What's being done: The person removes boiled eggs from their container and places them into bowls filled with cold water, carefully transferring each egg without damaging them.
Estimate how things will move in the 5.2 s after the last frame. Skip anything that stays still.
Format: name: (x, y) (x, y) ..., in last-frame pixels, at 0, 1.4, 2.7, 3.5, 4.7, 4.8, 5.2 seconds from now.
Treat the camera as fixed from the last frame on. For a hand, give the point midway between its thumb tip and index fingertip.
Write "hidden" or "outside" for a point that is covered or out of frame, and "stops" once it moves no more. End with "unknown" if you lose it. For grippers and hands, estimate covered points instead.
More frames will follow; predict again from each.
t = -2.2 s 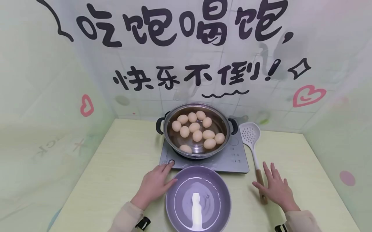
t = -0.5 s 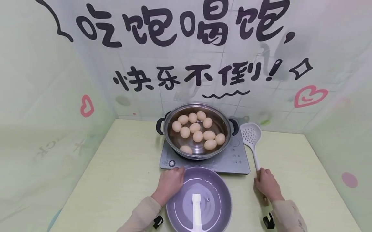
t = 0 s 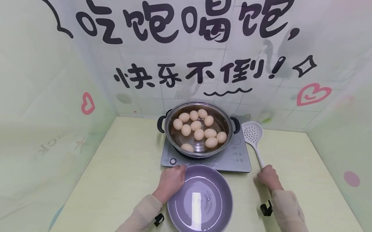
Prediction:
white slotted spoon with wooden handle: (257, 152) (271, 146) (240, 136) (223, 142) (219, 149) stops
right hand: (259, 174) (278, 166) (255, 155) (237, 155) (233, 159) stops

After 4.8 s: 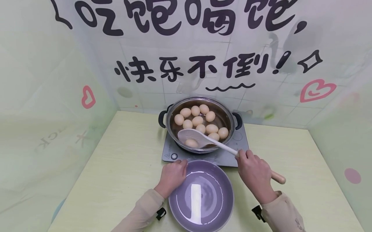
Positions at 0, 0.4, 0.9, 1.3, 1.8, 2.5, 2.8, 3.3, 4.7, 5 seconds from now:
white slotted spoon with wooden handle: (221, 146) (221, 146) (221, 146) (222, 146) (230, 148) (241, 172) (245, 184) (240, 201) (237, 201) (237, 199)
brown boiled egg: (191, 143) (191, 142) (191, 142) (190, 138) (195, 138) (206, 163) (208, 176) (204, 200) (202, 217) (202, 217)
right hand: (236, 156) (235, 157) (236, 157) (234, 157) (244, 162) (263, 193) (264, 204) (258, 217) (252, 213) (252, 211)

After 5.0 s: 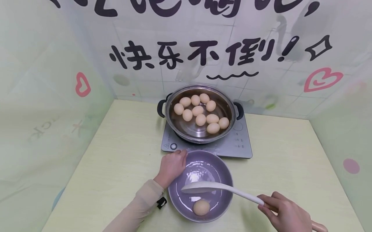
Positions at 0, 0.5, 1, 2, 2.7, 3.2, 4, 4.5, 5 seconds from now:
white slotted spoon with wooden handle: (237, 191) (245, 175) (248, 134) (242, 120) (240, 127) (235, 128) (231, 130) (230, 131) (229, 133)
brown boiled egg: (213, 128) (213, 128) (213, 128) (213, 128) (212, 134) (208, 135) (202, 136) (200, 135) (199, 134)
right hand: (252, 203) (262, 189) (265, 149) (260, 128) (258, 134) (252, 136) (248, 138) (246, 140) (245, 142)

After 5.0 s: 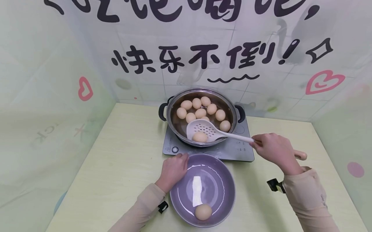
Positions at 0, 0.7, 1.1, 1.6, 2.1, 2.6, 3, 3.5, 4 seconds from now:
white slotted spoon with wooden handle: (231, 135) (230, 137) (231, 139) (238, 143) (250, 165) (249, 175) (246, 178) stops
brown boiled egg: (200, 137) (199, 134) (199, 133) (204, 137) (211, 164) (214, 180) (214, 190) (215, 193) (213, 206)
right hand: (247, 145) (246, 146) (246, 148) (256, 153) (270, 174) (267, 181) (264, 181) stops

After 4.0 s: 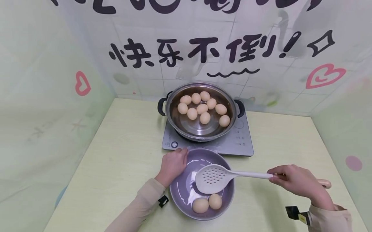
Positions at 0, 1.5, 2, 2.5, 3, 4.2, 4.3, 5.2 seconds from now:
white slotted spoon with wooden handle: (245, 174) (240, 117) (236, 114) (233, 119) (231, 125) (228, 130) stops
brown boiled egg: (205, 118) (205, 118) (205, 118) (204, 123) (203, 132) (202, 134) (202, 133) (200, 132)
right hand: (263, 178) (258, 131) (251, 127) (248, 130) (247, 136) (245, 141) stops

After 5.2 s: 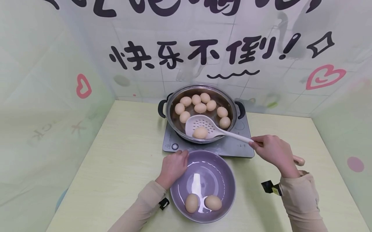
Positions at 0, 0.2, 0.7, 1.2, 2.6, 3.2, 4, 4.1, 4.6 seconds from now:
white slotted spoon with wooden handle: (229, 133) (229, 133) (230, 134) (238, 135) (250, 172) (250, 173) (249, 172) (249, 170) (249, 166)
brown boiled egg: (201, 133) (200, 133) (200, 131) (206, 131) (218, 173) (219, 179) (218, 197) stops
right hand: (245, 142) (244, 142) (244, 143) (253, 144) (267, 179) (267, 179) (269, 177) (269, 176) (269, 171)

